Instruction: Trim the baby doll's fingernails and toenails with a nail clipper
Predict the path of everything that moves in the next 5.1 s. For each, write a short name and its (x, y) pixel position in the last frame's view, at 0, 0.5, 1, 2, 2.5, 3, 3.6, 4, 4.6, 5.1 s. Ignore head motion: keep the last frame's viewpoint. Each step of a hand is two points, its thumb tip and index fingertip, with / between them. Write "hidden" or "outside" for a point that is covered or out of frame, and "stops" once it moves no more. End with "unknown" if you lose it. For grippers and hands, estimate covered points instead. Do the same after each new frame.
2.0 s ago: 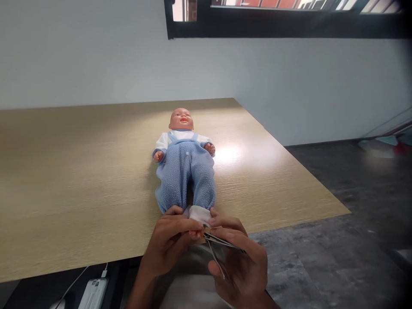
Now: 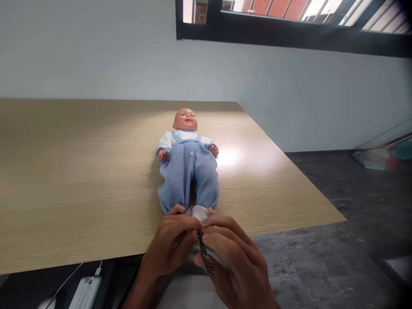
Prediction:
metal nail clipper: (205, 252) (190, 260) (184, 259) (193, 255) (183, 254) (184, 252) (197, 237) (195, 227) (182, 228) (171, 225)
left hand: (197, 234)/(200, 235) (198, 231)/(190, 245) unknown
right hand: (204, 249)/(198, 249) (193, 246)/(180, 247) (188, 243)/(175, 240) (192, 258)/(175, 269) (185, 254)/(163, 258) (186, 254)/(168, 254) (202, 233)/(189, 226) (190, 228)/(184, 220) (185, 226)/(169, 218) (176, 224)/(165, 220)

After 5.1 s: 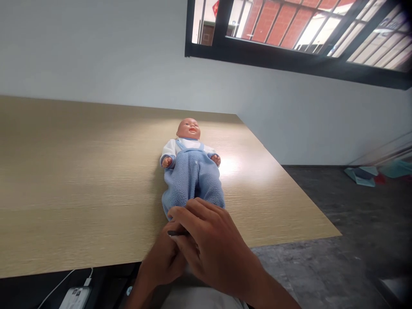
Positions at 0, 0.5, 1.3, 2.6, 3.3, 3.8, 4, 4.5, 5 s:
metal nail clipper: (176, 232) (219, 218) (214, 234) (195, 247) (195, 246) (194, 246) (193, 247) (202, 253) (193, 246)
left hand: (194, 240)/(196, 242) (198, 240)/(207, 243) (193, 228)/(200, 220) (189, 230)/(197, 220) (192, 229)/(192, 228) (192, 230)/(193, 230) (192, 232)/(193, 230) (193, 232)/(192, 231) (194, 232)/(189, 233)
right hand: (181, 231)/(171, 226) (212, 224)/(212, 203) (217, 249)/(219, 222) (204, 256)/(185, 258) (208, 261)/(194, 263) (201, 261)/(188, 265) (201, 262)/(187, 265) (205, 258)/(195, 259) (198, 259)/(192, 266)

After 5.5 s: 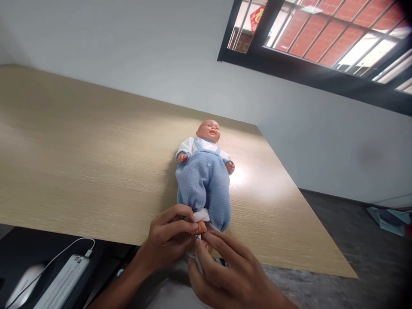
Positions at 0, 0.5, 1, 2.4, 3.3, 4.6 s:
metal nail clipper: (198, 250) (195, 252) (198, 246) (196, 247) (192, 247) (227, 263)
left hand: (198, 230)/(198, 231) (199, 226)/(197, 230) (201, 227)/(194, 229) (197, 227)/(189, 232) (196, 227)/(188, 233) (208, 237)/(207, 231)
right hand: (199, 265)/(188, 264) (200, 263)/(186, 261) (201, 264)/(191, 262) (200, 263)/(191, 262) (194, 259)/(183, 262) (221, 278)/(243, 259)

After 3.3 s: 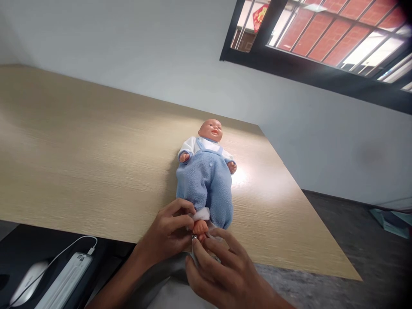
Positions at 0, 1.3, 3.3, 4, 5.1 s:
metal nail clipper: (194, 247) (231, 264) (215, 263) (225, 261) (223, 263)
left hand: (198, 227)/(191, 233) (211, 237)/(209, 231) (208, 232)/(217, 232) stops
right hand: (197, 259)/(186, 262) (224, 279)/(247, 259) (205, 264)/(212, 270) (215, 274)/(230, 260) (218, 256)/(217, 243)

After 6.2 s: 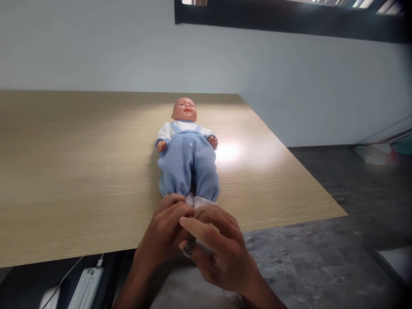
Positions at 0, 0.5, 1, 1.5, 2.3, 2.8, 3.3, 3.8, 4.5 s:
metal nail clipper: (190, 245) (200, 243) (194, 240) (186, 239) (194, 225) (182, 217) (188, 214) (208, 208) (198, 232)
left hand: (192, 216)/(194, 219) (192, 215)/(196, 219) (193, 215)/(197, 216) (191, 216)/(194, 221) (195, 221)/(192, 214) (190, 213)/(193, 216) (190, 214)/(191, 218) (187, 213)/(191, 214) (185, 211)/(189, 211)
right hand: (190, 236)/(178, 226) (195, 242)/(195, 231) (190, 243)/(176, 253) (181, 240)/(163, 247) (188, 224)/(189, 209) (181, 219)/(170, 203) (182, 219)/(174, 200) (200, 219)/(200, 194) (201, 233)/(189, 233)

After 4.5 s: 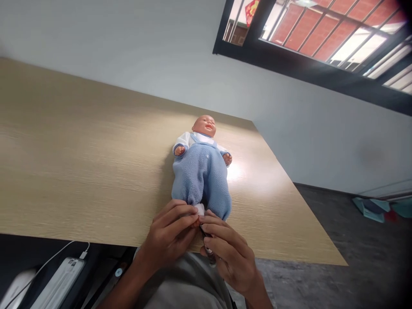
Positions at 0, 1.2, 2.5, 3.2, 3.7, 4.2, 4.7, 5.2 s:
metal nail clipper: (208, 245) (198, 250) (219, 230) (203, 248) (195, 241) (192, 241) stops
left hand: (195, 221)/(202, 221) (197, 221)/(199, 222) (193, 218)/(194, 219) (194, 219)/(196, 219) (193, 220)/(195, 219) (190, 219)/(195, 220) (193, 220)/(191, 225) (188, 216)/(187, 226)
right hand: (209, 246)/(201, 243) (202, 249)/(192, 245) (215, 236)/(216, 218) (213, 254)/(209, 245) (203, 263)/(194, 272) (194, 265)/(186, 270) (194, 267)/(186, 270) (193, 261)/(185, 269)

